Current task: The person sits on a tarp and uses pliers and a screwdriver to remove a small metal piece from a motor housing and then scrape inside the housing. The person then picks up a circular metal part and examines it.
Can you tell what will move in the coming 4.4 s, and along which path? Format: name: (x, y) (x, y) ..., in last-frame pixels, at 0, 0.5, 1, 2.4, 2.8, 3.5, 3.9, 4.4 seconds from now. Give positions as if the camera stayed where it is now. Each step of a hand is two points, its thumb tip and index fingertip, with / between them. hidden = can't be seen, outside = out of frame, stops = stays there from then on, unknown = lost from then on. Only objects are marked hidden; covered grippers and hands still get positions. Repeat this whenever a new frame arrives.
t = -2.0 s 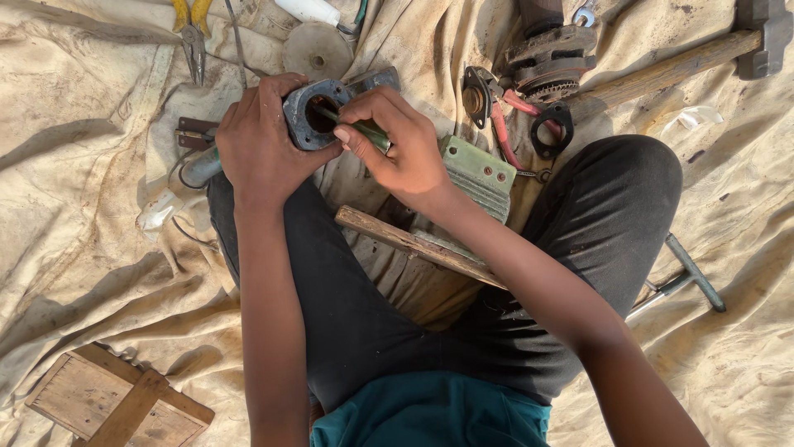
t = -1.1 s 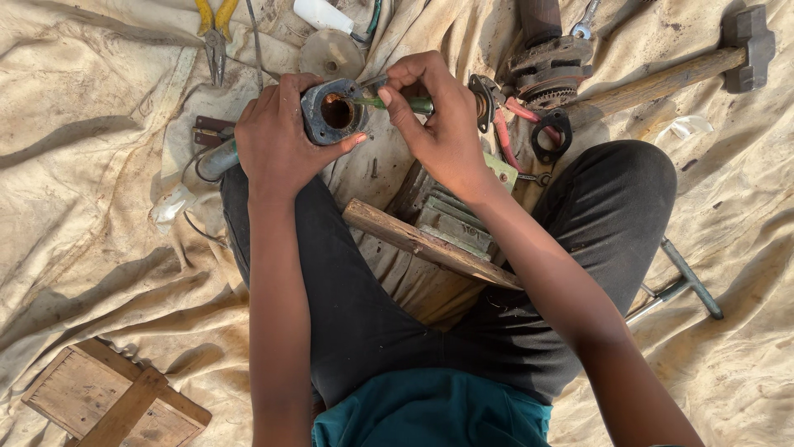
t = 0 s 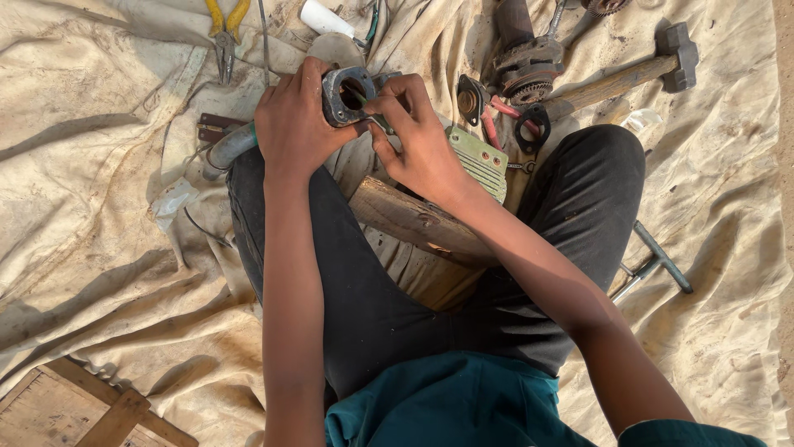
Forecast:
green-handled screwdriver: (376, 114) (355, 93) (366, 57) (451, 55) (471, 75) (465, 52) stops
yellow-handled pliers: (225, 35) (225, 35) (225, 35) (225, 35) (231, 4) (519, 88) (479, 91) (398, 72)
left hand: (373, 121)/(327, 70) (366, 109)/(326, 70) (374, 125)/(324, 66) (332, 129)/(282, 32) outside (478, 110)/(493, 51) (280, 72)/(289, 52) (293, 61)/(308, 63)
right hand: (374, 130)/(370, 110) (356, 116)/(363, 93) (353, 58)/(368, 52) (455, 44)/(467, 45) (495, 56)/(525, 34) (528, 89)/(506, 28) (509, 74)/(479, 101) (397, 83)/(385, 47)

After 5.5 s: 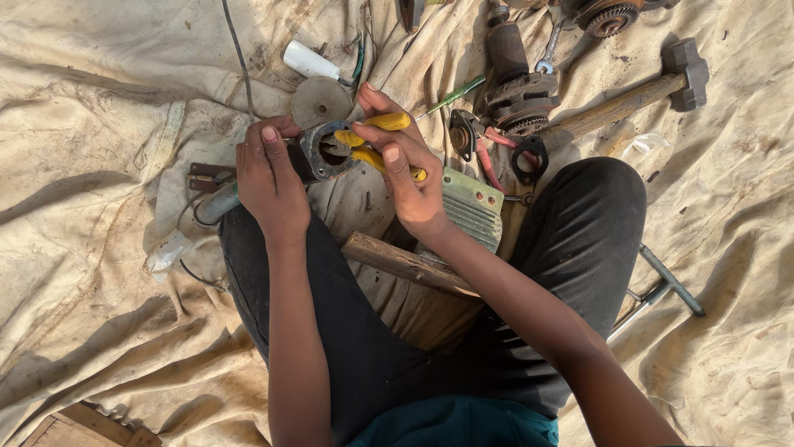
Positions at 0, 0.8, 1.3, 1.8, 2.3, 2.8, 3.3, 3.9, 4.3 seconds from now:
yellow-handled pliers: (370, 140) (371, 138) (363, 149) (370, 142) (356, 153) (340, 166) (343, 153) (333, 161) (342, 165)
dark pump housing with bent pipe: (301, 156) (300, 161) (300, 159) (301, 161) (301, 164) (303, 159) (309, 163) (305, 165) (305, 174)
left hand: (268, 128)/(290, 126) (266, 125)/(287, 139) (265, 127)/(287, 142) (268, 125)/(287, 141) (278, 125)/(291, 143) (278, 118)/(290, 135) (280, 117)/(291, 135) (266, 131)/(292, 144) (342, 157)/(321, 142)
right hand: (389, 148)/(357, 129) (388, 134)/(355, 144) (355, 166)/(355, 118) (388, 133)/(378, 88) (344, 161)/(367, 149) (324, 170)/(330, 143) (316, 174)/(310, 143) (322, 170)/(332, 166) (334, 164)/(341, 154)

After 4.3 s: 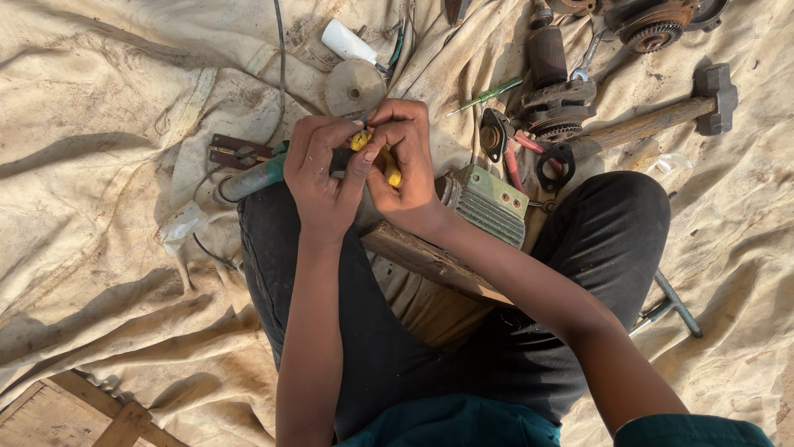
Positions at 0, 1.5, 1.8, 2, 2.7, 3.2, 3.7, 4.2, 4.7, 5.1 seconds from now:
yellow-handled pliers: (373, 151) (658, 191) (610, 159) (596, 155) (594, 147) (595, 142) (587, 140) (575, 140) (578, 135) (534, 161)
dark pump housing with bent pipe: (340, 156) (345, 136) (357, 147) (344, 148) (344, 148) (344, 148) (344, 148) (330, 135) (290, 50) (286, 51)
left hand: (379, 143)/(357, 125) (327, 89)/(338, 87) (379, 119)/(386, 113) (462, 159)/(485, 171) (450, 178)/(480, 165) (411, 139)/(404, 144) (341, 126)/(354, 94) (388, 166)/(319, 76) outside (414, 157)/(399, 163)
right hand: (364, 149)/(376, 140) (774, 114)/(683, 108) (701, 98)/(632, 107) (684, 102)/(615, 102) (695, 114)/(615, 88) (688, 89)/(613, 99) (671, 85)/(604, 97) (645, 79)/(593, 98) (637, 74)/(592, 96) (615, 77)/(618, 71)

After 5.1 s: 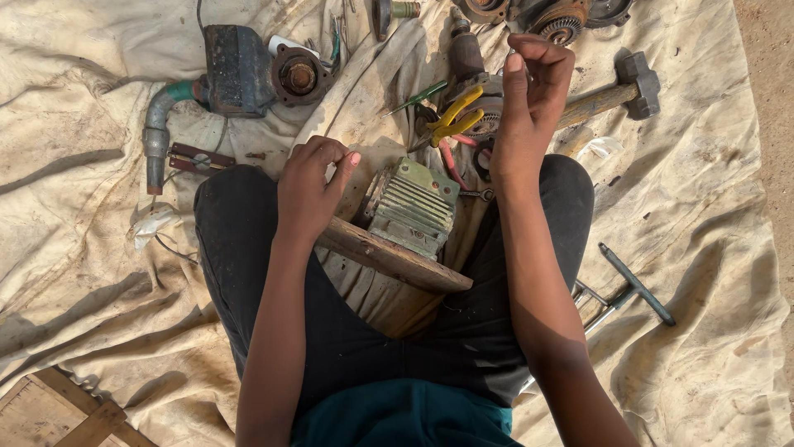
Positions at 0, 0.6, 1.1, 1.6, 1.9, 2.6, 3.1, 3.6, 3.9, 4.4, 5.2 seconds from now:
green-handled screwdriver: (417, 99) (417, 99) (417, 99) (417, 99) (417, 99) (417, 99) (417, 99) (417, 99) (406, 99) (387, 97) (449, 158)
green finned motor on wooden base: (407, 217) (407, 217) (405, 225) (375, 227) (375, 228) (381, 222) (384, 218) (381, 215) (381, 215) (382, 216) (381, 222)
left hand: (354, 157)/(344, 165) (286, 142)/(310, 170) (271, 173)/(304, 206) (241, 152)/(279, 192) (246, 144)/(291, 179) (248, 145)/(284, 179) (268, 156)/(290, 192) (270, 165)/(294, 194) (264, 164)/(291, 193) (266, 161)/(292, 179) (275, 141)/(294, 156)
right hand: (510, 67)/(516, 62) (406, 162)/(429, 163) (388, 154)/(425, 165) (381, 154)/(413, 166) (394, 144)/(420, 152) (458, 121)/(468, 116) (439, 162)/(449, 147) (419, 108)/(411, 96) (411, 108)/(399, 97) (390, 98)/(400, 94) (463, 131)/(462, 123)

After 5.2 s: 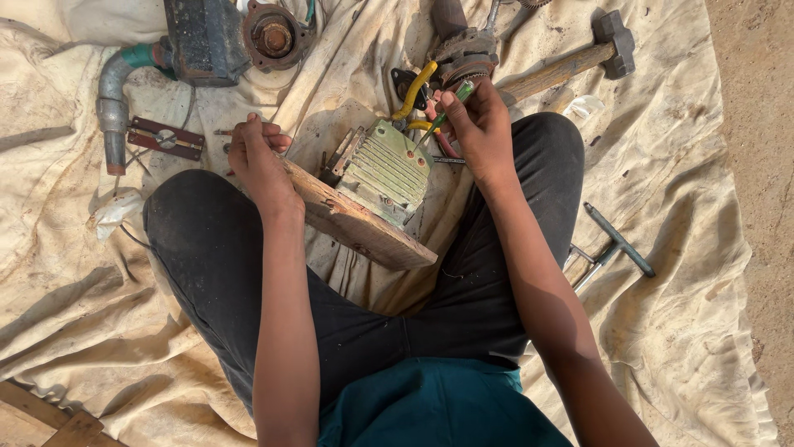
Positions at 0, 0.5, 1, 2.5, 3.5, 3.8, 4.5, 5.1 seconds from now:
left hand: (249, 113)/(270, 129) (251, 116)/(272, 129) (249, 116)/(271, 131) (244, 128)/(270, 142) (277, 109)/(286, 131) (417, 145)/(421, 127) (427, 149)/(423, 119) (432, 144)/(428, 107)
right hand: (448, 94)/(446, 87) (446, 103)/(442, 95) (447, 103)/(442, 96) (444, 85)/(440, 128) (436, 106)/(442, 101) (452, 108)/(450, 82) (439, 118)/(449, 86) (436, 119)/(440, 101)

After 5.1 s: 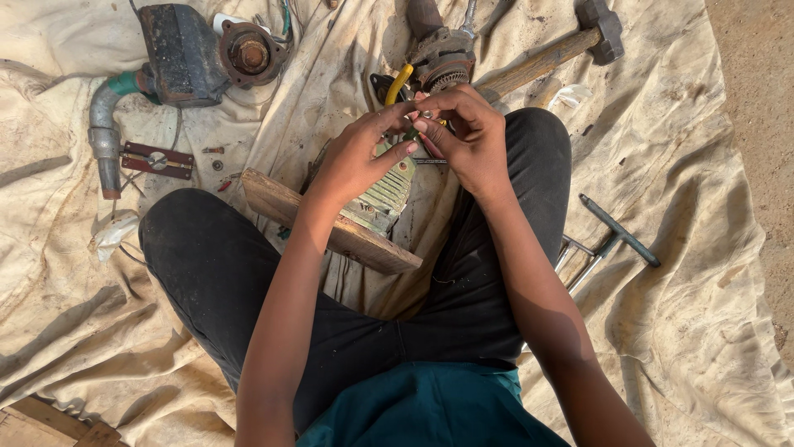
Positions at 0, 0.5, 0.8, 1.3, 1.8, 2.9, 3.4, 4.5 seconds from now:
left hand: (416, 148)/(410, 110) (418, 152)/(405, 125) (412, 147)/(406, 122) (410, 142)/(400, 123) (402, 160)/(401, 137) (395, 164)/(385, 157) (395, 162)/(392, 157) (398, 160)/(390, 146)
right hand: (417, 122)/(418, 105) (410, 122)/(426, 109) (413, 128)/(418, 112) (411, 122)/(407, 105) (430, 106)/(435, 90) (440, 102)/(446, 94) (437, 109)/(442, 105) (441, 108)/(449, 107)

